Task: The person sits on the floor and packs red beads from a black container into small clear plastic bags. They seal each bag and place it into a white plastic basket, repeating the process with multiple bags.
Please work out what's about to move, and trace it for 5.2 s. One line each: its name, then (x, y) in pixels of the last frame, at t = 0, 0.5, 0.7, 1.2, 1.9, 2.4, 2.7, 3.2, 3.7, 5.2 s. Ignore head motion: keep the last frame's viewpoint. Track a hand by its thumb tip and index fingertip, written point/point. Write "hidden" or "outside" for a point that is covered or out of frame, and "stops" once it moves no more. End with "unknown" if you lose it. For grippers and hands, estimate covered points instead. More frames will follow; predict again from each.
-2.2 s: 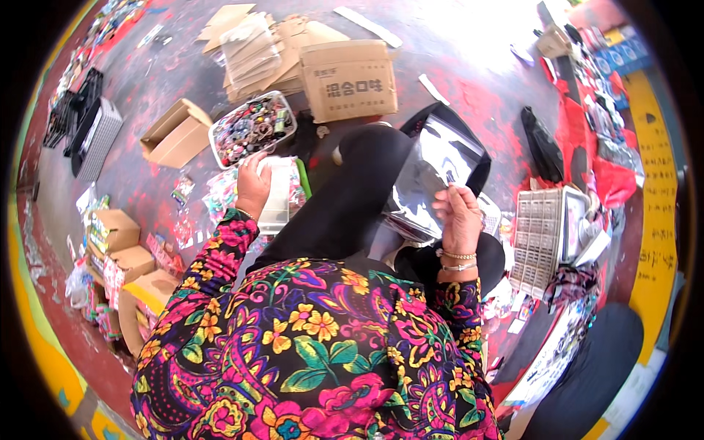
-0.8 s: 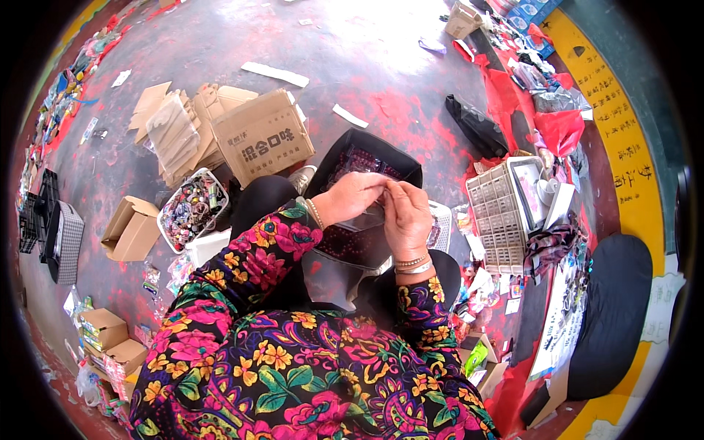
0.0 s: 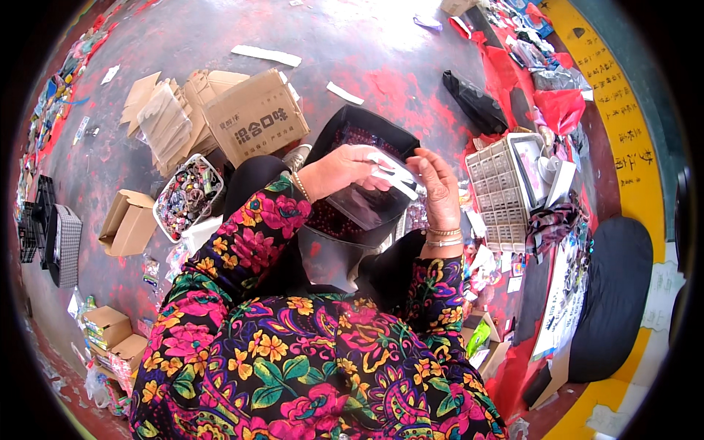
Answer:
clear plastic bag: (376, 189) (373, 178) (379, 165) (389, 170) (364, 195) (381, 180) (381, 180) (379, 178) (377, 187) (376, 195)
left hand: (379, 168)/(391, 168) (372, 157)/(380, 152) (364, 147)/(379, 136) (369, 161)/(386, 148) (380, 176)/(385, 177) (385, 166)/(383, 168) (376, 167)/(384, 168) (374, 166)/(368, 138) (381, 178)/(379, 177) (374, 170)/(378, 175)
right hand: (421, 161)/(418, 152) (426, 160)/(422, 155) (435, 159)/(420, 160) (416, 165)/(409, 162) (402, 178)/(400, 169) (396, 170)/(389, 166) (389, 174)/(382, 166) (393, 171)/(387, 169) (398, 177)/(395, 171) (409, 171)/(407, 170)

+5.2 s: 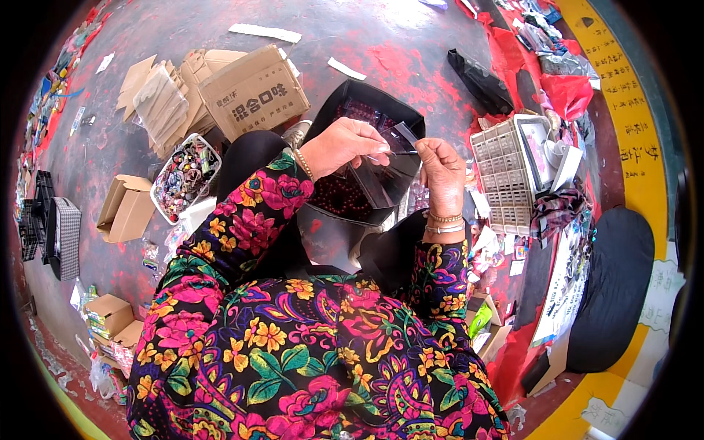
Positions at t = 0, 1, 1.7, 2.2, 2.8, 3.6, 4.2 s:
left hand: (382, 144)/(387, 149) (379, 167)/(388, 166) (376, 164)/(385, 162) (380, 154)/(387, 152) (385, 145)/(389, 143) (380, 155)/(382, 159) (383, 155)/(385, 161)
right hand: (419, 146)/(417, 144) (403, 176)/(401, 172) (392, 178)/(400, 178) (409, 163)/(409, 158) (410, 179)/(410, 184) (398, 166)/(392, 168) (388, 172)/(396, 178)

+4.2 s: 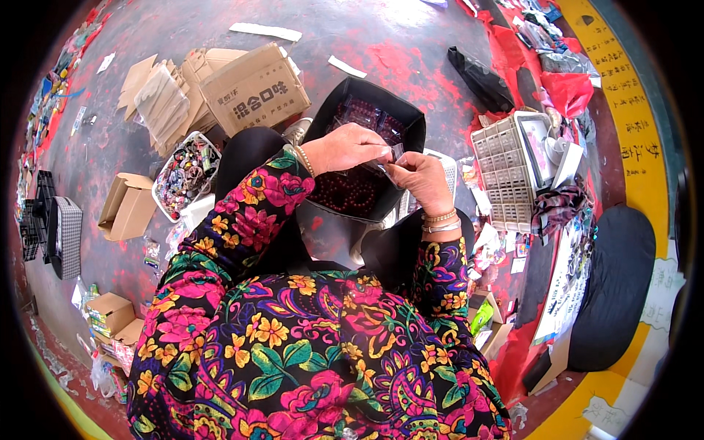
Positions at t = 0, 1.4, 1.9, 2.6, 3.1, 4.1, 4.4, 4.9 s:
clear plastic bag: (383, 163) (374, 152) (344, 122) (368, 138) (362, 110) (405, 137) (397, 156) (398, 153)
red bead bracelet: hidden hidden hidden hidden (379, 160) (435, 136) (412, 139) (404, 142)
left hand: (384, 151)/(386, 156) (365, 139)/(365, 137) (322, 124)/(322, 119) (346, 128)/(350, 122) (340, 109)/(344, 101) (390, 128)/(396, 120) (395, 136)/(398, 130) (395, 136)/(395, 138)
right hand: (389, 167)/(397, 174) (388, 141)/(396, 143) (361, 186)/(365, 191) (360, 196)/(363, 199) (380, 158)/(376, 148) (435, 135)/(438, 123) (421, 140)/(418, 130) (423, 140)/(416, 131)

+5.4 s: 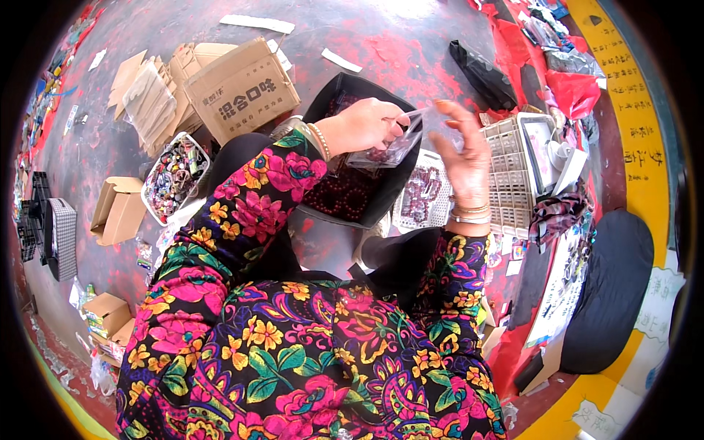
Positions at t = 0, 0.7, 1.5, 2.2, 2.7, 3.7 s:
clear plastic bag: (391, 143) (412, 121) (405, 120) (400, 132) (383, 122) (405, 134)
red bead bracelet: (381, 152) (404, 145) (398, 137) (406, 118) (379, 142) (401, 153)
left hand: (393, 126)/(408, 125) (390, 84)/(398, 83) (394, 102)/(404, 101) (400, 122)/(407, 117) (378, 70)/(394, 71) (392, 99)/(405, 97)
right hand: (435, 134)/(442, 105) (431, 131)/(423, 124) (442, 116)/(434, 113) (431, 119)/(426, 116) (408, 139)/(403, 130) (459, 117)/(453, 122)

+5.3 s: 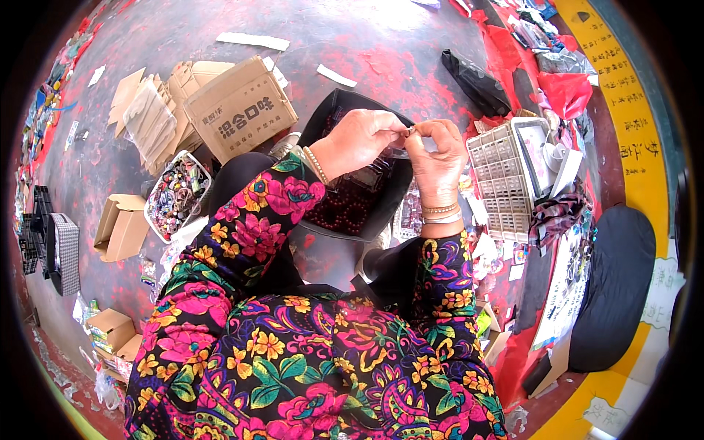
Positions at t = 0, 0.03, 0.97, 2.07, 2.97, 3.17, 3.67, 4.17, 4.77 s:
clear plastic bag: (394, 150) (393, 150) (380, 151) (395, 167) (394, 164) (391, 170) (398, 157) (392, 161) (393, 151)
red bead bracelet: hidden hidden (379, 154) (392, 168) (392, 168) (394, 174) (395, 162) (389, 168) (387, 159)
left hand: (397, 136)/(404, 132) (397, 137)/(405, 133) (385, 120)/(394, 125) (399, 134)/(405, 142) (405, 139)/(414, 146) (403, 136)/(413, 145) (392, 125)/(408, 121) (382, 122)/(398, 129) (389, 128)/(403, 111)
right hand: (414, 134)/(418, 135) (414, 134)/(418, 135) (529, 171)/(529, 170) (539, 245)/(535, 246) (535, 179)/(535, 167) (466, 164)/(463, 131) (446, 148)/(440, 134) (449, 152)/(442, 155) (442, 165)/(436, 168)

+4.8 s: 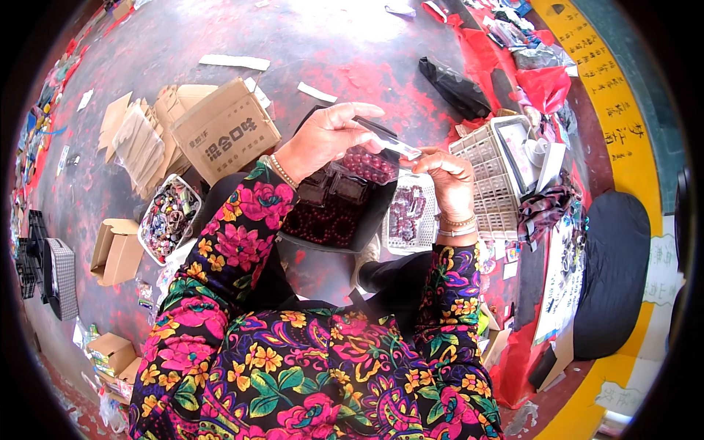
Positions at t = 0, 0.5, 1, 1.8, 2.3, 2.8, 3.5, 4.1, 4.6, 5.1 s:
clear plastic bag: (374, 158) (374, 159) (374, 172) (332, 142) (360, 185) (393, 166) (407, 146) (419, 217) (409, 218) (409, 218)
red bead bracelet: (368, 166) (367, 165) (373, 175) (328, 148) (357, 186) (384, 173) (397, 146) (413, 214) (406, 219) (406, 219)
left hand: (368, 136)/(380, 118) (373, 143)/(386, 131) (377, 157)/(376, 151) (342, 111)/(347, 117) (374, 157)/(375, 157) (332, 89)/(350, 104) (373, 136)/(383, 136) (372, 147)/(375, 151) (364, 147)/(367, 152) (340, 106)/(344, 123)
right hand: (423, 167)/(416, 171) (408, 159)/(404, 152) (386, 166)/(386, 163) (448, 153)/(449, 144) (380, 178)/(377, 172) (439, 158)/(423, 163) (460, 150)/(446, 147) (454, 217)/(447, 217) (421, 244)/(417, 244) (463, 217)/(460, 222)

